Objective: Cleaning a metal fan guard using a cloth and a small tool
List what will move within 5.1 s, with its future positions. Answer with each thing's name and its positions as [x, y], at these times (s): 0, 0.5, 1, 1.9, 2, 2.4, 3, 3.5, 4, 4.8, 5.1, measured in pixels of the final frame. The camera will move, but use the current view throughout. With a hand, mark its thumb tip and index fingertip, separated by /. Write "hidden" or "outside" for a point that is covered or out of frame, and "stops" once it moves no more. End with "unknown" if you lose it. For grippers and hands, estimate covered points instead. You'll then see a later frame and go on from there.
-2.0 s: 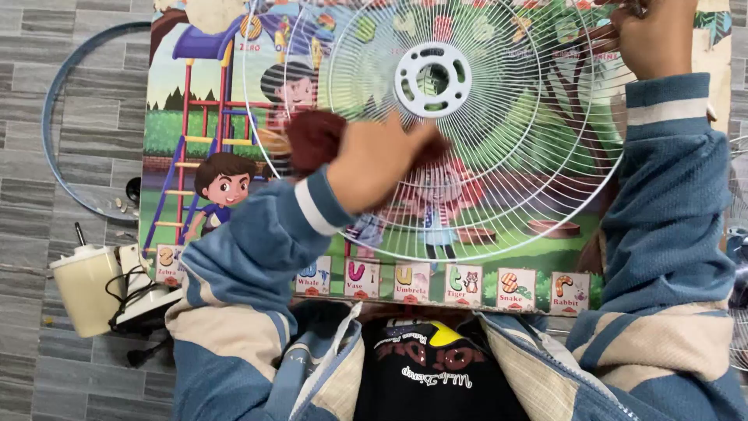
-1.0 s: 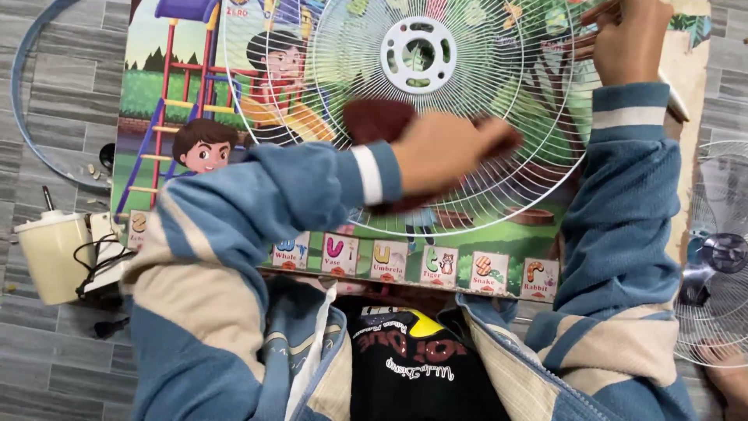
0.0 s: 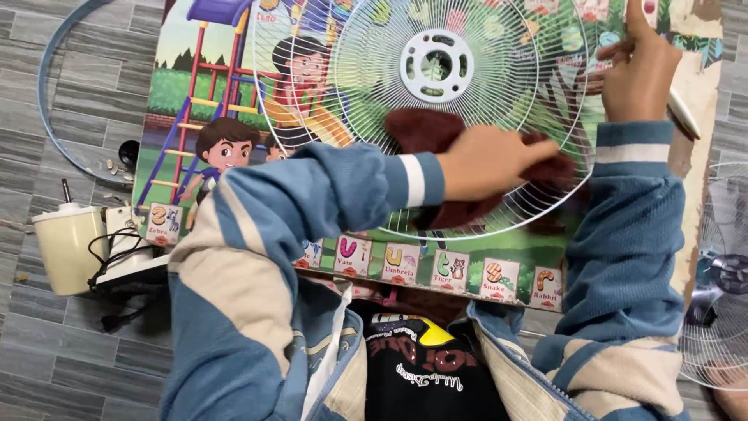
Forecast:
white wire fan guard: [436, 66] [456, 82] [461, 77] [465, 68] [463, 68] [459, 66] [454, 69] [452, 64] [446, 62] [439, 70] [438, 72]
maroon cloth: [467, 167] [437, 198] [411, 120] [438, 118] [466, 151] [481, 174] [464, 156] [452, 153] [446, 146] [366, 149] [336, 117]
left hand: [522, 183]/[551, 144] [461, 232]/[511, 215] [475, 119]/[497, 107] [503, 111]/[516, 105] [525, 162]/[549, 147] [526, 192]/[567, 173] [520, 151]/[545, 137] [512, 150]/[535, 142] [518, 137]/[534, 126] [385, 182]/[435, 165] [374, 149]/[413, 117]
right hand: [629, 62]/outside [613, 24]/outside [636, 45]/outside [643, 51]/outside [643, 53]/outside [643, 54]/outside [644, 64]/outside [642, 58]/outside [643, 60]/outside [614, 32]/outside [627, 40]/outside

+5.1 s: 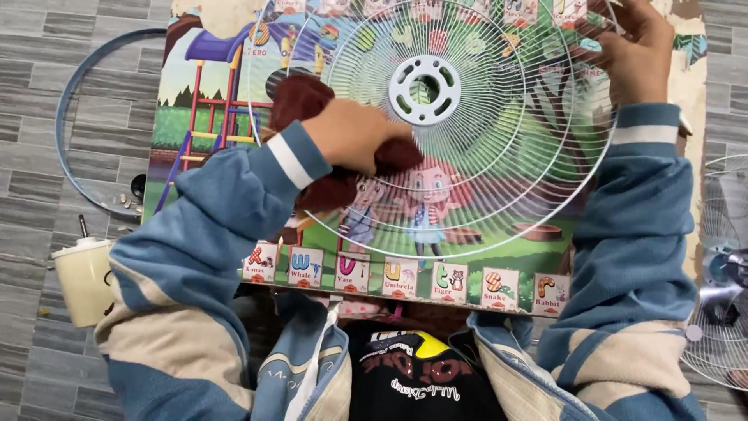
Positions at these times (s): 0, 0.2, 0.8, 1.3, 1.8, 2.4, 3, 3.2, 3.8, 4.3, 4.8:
white wire fan guard: [425, 90] [409, 57] [408, 70] [409, 68] [409, 71] [405, 69] stops
maroon cloth: [331, 143] [335, 104] [419, 157] [433, 158] [407, 128] [455, 165] [403, 107] [449, 155] [454, 156] [388, 104] [496, 171]
left hand: [370, 169]/[404, 135] [387, 101]/[405, 53] [484, 164]/[492, 139] [497, 158]/[516, 146] [473, 96]/[487, 81] [514, 173]/[542, 137] [473, 99]/[485, 81] [520, 160]/[532, 128] [501, 172]/[535, 140] [440, 74]/[455, 53] [551, 170]/[566, 119]
right hand: [605, 43]/outside [595, 52]/outside [582, 49]/outside [582, 47]/outside [581, 43]/outside [581, 48]/outside [580, 52]/outside [577, 52]/outside [580, 46]/outside [579, 51]/outside [580, 53]/outside

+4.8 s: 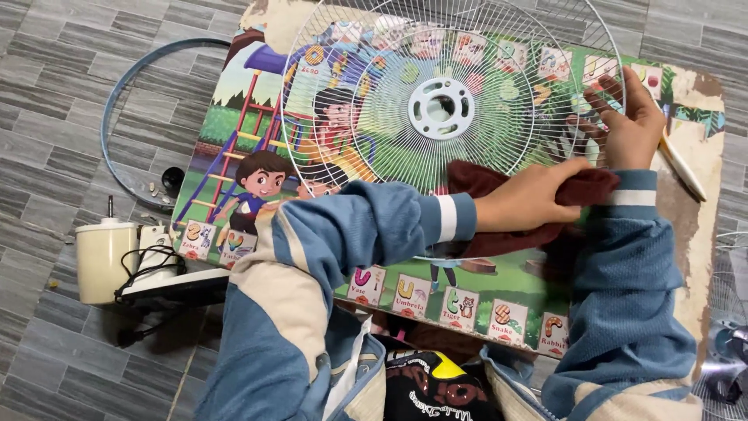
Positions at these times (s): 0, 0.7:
white wire fan guard: [441, 108] [460, 112]
maroon cloth: [520, 208] [449, 229]
left hand: [573, 213]/[591, 168] [480, 273]/[526, 239]
right hand: [607, 114]/[625, 66] [623, 111]/[639, 53]

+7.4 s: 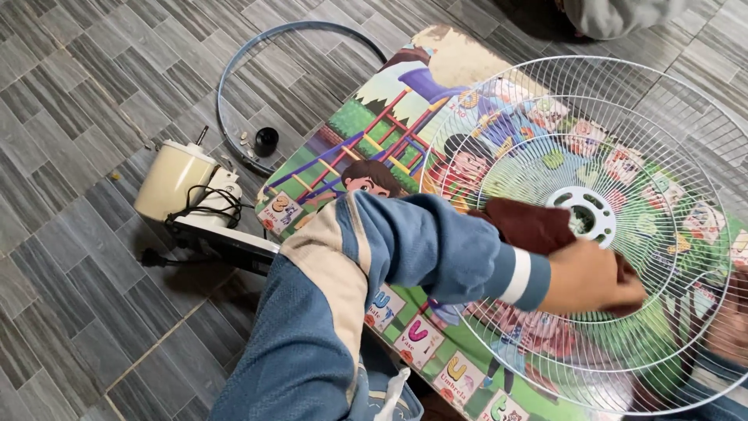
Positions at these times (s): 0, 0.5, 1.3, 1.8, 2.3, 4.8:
white wire fan guard: hidden hidden [554, 233] [574, 232] [574, 232] [534, 196]
maroon cloth: [547, 243] [562, 383] [635, 319] [642, 325] [652, 350] hidden
left hand: [601, 285]/[622, 286] [604, 415]/[630, 400] [605, 347]/[680, 298] [653, 328]/[702, 280] [633, 307]/[697, 300] [441, 319]/[459, 296]

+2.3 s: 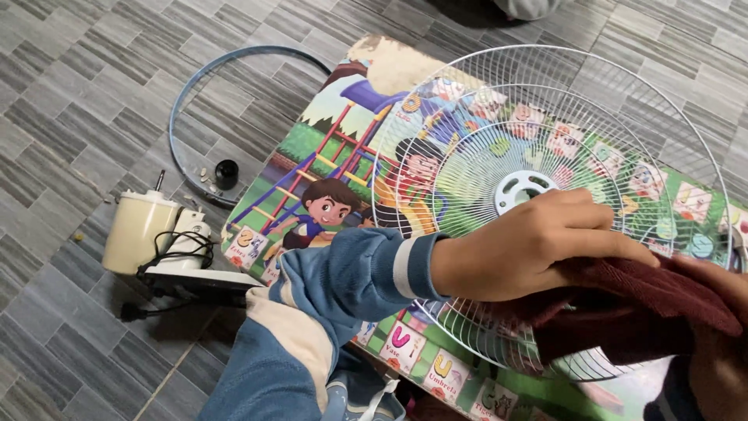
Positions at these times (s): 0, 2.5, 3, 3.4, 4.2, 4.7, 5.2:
white wire fan guard: [529, 206] [492, 177] [526, 207] [531, 193] [524, 212] [528, 209] [524, 203]
maroon cloth: [619, 310] hidden [541, 340] [563, 260] [583, 272] [493, 292] [551, 268]
left hand: [594, 273]/[646, 258] [423, 314]/[436, 288] [406, 292]/[412, 288] [452, 319]/[448, 288] [440, 329]/[445, 264] [442, 301]/[440, 265] [447, 319]/[447, 277]

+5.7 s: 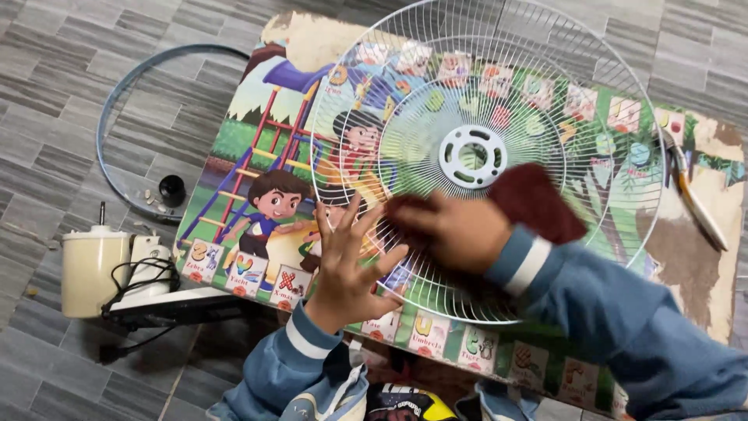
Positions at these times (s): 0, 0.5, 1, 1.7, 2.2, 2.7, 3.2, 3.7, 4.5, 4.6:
white wire fan guard: [472, 157] [471, 157] [487, 182] [480, 187] [481, 186] [481, 186] [485, 181] [489, 179] [500, 182] [498, 179]
maroon cloth: [497, 216] [501, 227] [570, 198] [507, 251] [527, 246] [534, 242] [497, 264] [586, 193] [558, 214] [557, 216]
left hand: [413, 280]/[409, 249] [368, 253]/[409, 232] [379, 248]/[406, 240] [406, 294]/[414, 253] [408, 281]/[423, 266] [406, 283]/[421, 270] [392, 276]/[424, 268] [393, 270]/[424, 269] [397, 267]/[418, 275] [408, 279]/[422, 270]
right hand: [427, 245]/[402, 214] [443, 278]/[405, 245] [504, 192]/[479, 168] [451, 277]/[416, 256] [468, 247]/[445, 216] [468, 255]/[437, 230] [435, 301]/[407, 266] [518, 190]/[495, 166] [497, 206]/[475, 185] [490, 198]/[479, 174]

